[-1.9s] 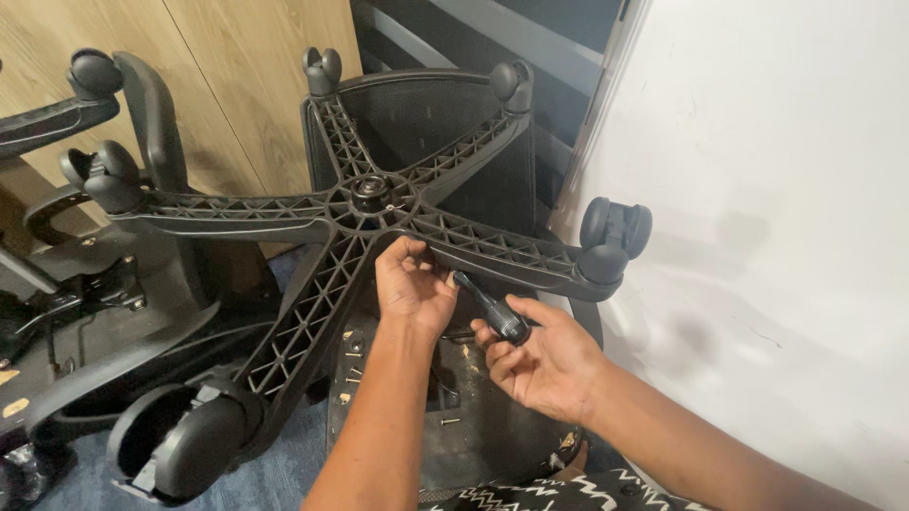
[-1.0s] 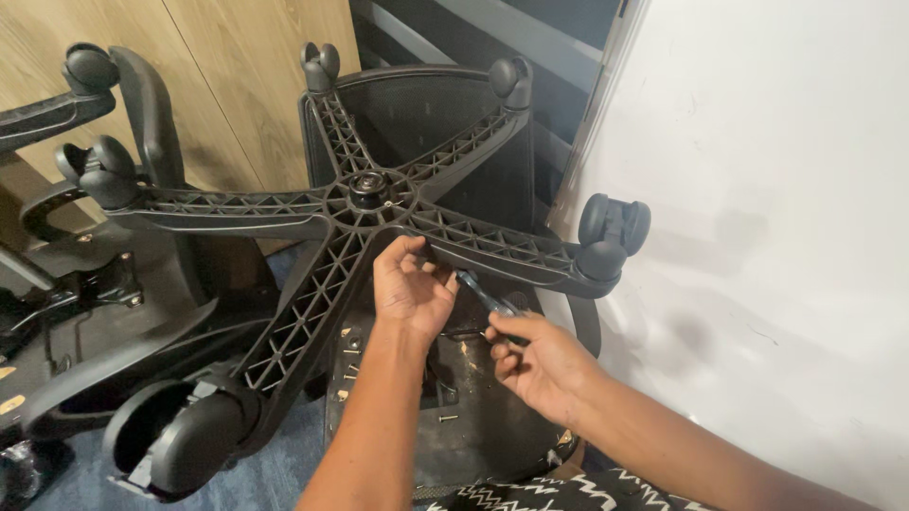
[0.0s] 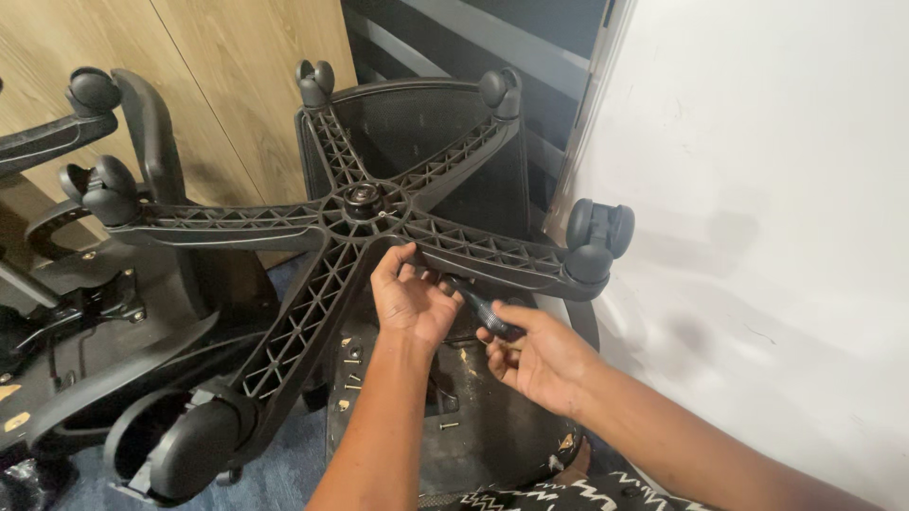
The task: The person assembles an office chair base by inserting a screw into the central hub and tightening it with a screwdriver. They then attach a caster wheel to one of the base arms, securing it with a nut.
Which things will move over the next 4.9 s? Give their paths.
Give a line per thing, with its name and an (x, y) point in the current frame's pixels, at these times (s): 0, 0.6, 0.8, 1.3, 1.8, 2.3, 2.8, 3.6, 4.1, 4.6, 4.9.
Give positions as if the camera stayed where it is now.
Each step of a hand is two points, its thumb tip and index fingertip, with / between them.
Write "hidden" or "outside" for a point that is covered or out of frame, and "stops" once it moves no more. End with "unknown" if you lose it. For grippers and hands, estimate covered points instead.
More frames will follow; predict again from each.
black-handled screwdriver: (484, 311) (489, 307) (482, 316) (464, 316) (470, 302) (462, 307) (458, 323) (457, 321) (464, 317) (464, 319) (457, 329)
left hand: (410, 244)/(430, 236) (394, 256)/(422, 233) (396, 259)/(422, 232) (405, 263)/(425, 252) (413, 253)/(417, 251) (418, 258)/(423, 251) (406, 264)/(420, 258) (402, 261)/(426, 252) stops
right hand: (497, 305)/(492, 323) (514, 305)/(493, 336) (503, 322)/(489, 353) (479, 345)/(484, 361) (485, 330)/(495, 318) (478, 332)/(475, 328) (482, 353)/(479, 358) (484, 345)/(487, 351) (486, 335)/(492, 341) (474, 346)/(490, 344) (481, 337)/(477, 353)

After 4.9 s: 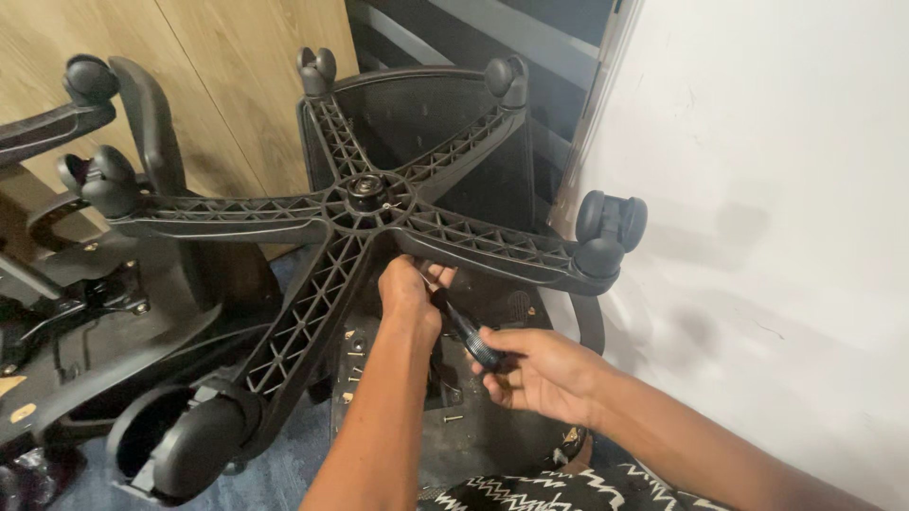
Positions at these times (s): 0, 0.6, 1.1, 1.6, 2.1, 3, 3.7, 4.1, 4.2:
black-handled screwdriver: (460, 324) (467, 312) (466, 312) (462, 304) (461, 306) (463, 299) (455, 305) (462, 304) (462, 306)
right hand: (484, 332)/(480, 349) (494, 317)/(479, 337) (481, 343)/(499, 325) (471, 339)/(486, 330) (485, 310)/(471, 350) (477, 337)/(487, 328) (473, 305)/(457, 327) (469, 328)/(466, 342) (477, 308)/(458, 338)

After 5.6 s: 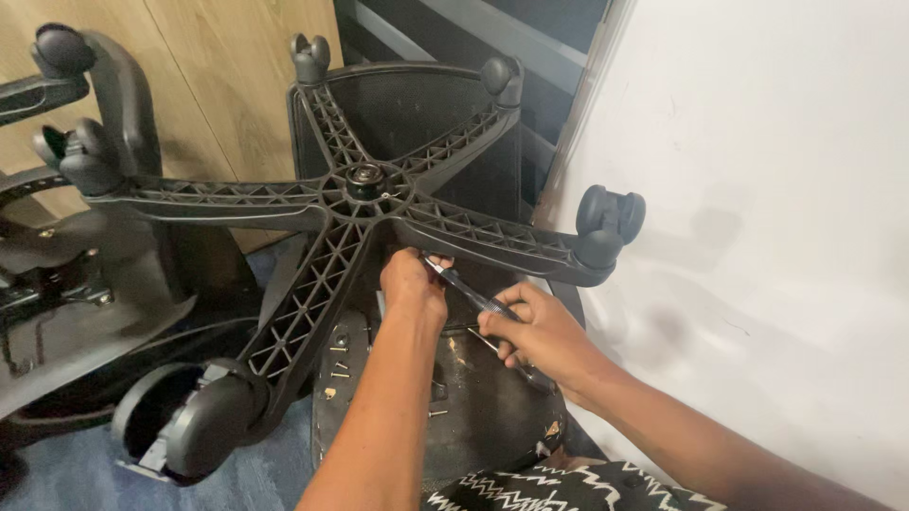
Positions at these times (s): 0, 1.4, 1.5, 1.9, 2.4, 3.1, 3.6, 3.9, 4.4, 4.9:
black-handled screwdriver: (473, 297) (482, 286) (479, 289) (493, 290) (489, 295) (504, 290) (497, 292) (494, 294) (474, 288) (466, 300)
left hand: (419, 249)/(428, 243) (399, 244)/(411, 238) (393, 247)/(404, 239) (392, 241)/(403, 230) (384, 250)/(397, 237) (397, 248)/(396, 244) (390, 257)/(392, 246) (395, 249)/(395, 249) (389, 254)/(399, 244) (380, 254)/(396, 246)
right hand: (487, 317)/(493, 315) (512, 281)/(489, 302) (512, 286)/(494, 308) (522, 279)/(493, 293) (511, 287)/(494, 294) (527, 273)/(502, 297) (507, 297)/(500, 305) (516, 286)/(493, 314) (494, 286)/(484, 307) (509, 318)/(506, 329)

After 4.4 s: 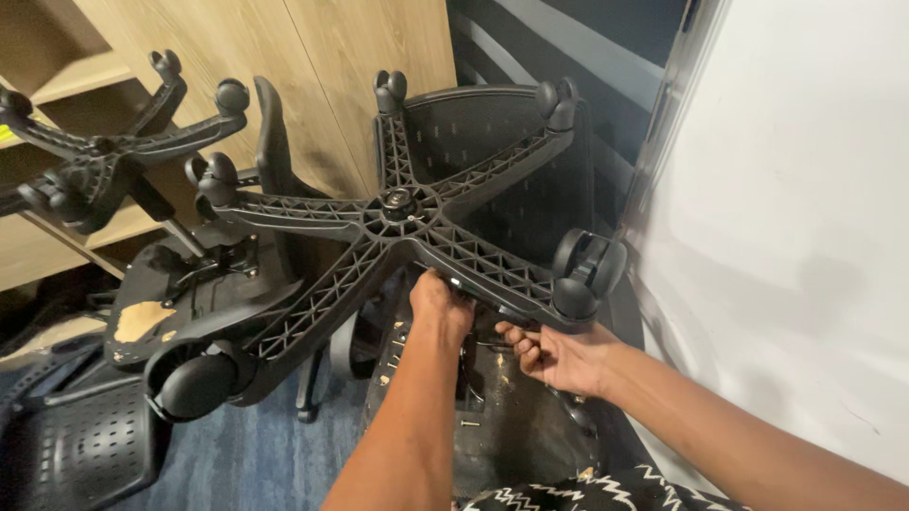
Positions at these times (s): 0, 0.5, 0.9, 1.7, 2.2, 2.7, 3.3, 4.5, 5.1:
right hand: (522, 310)/(507, 329) (528, 344)/(526, 355) (535, 327)/(511, 351) (521, 339)/(517, 342) (522, 346)/(527, 331) (517, 338)/(506, 355) (516, 330)/(515, 338) (506, 332)/(504, 337) (517, 318)/(514, 330)

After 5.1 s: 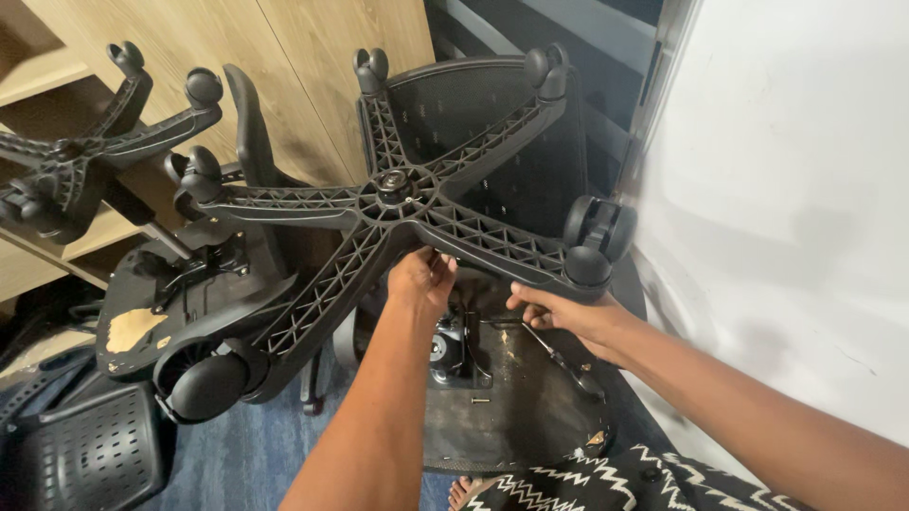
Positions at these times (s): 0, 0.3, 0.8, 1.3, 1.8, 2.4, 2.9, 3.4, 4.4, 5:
black-handled screwdriver: (489, 284) (489, 284) (515, 286) (518, 287) (514, 290) (512, 291) (513, 293) (513, 293) (489, 286) (489, 284)
right hand: (516, 290)/(514, 302) (515, 285)/(501, 327) (533, 290)/(512, 296) (528, 278)/(505, 300) (523, 284)/(505, 305) (524, 282)/(503, 305) (531, 285)/(510, 306) (523, 284)/(505, 313) (509, 286)/(493, 317) (509, 288)/(499, 312)

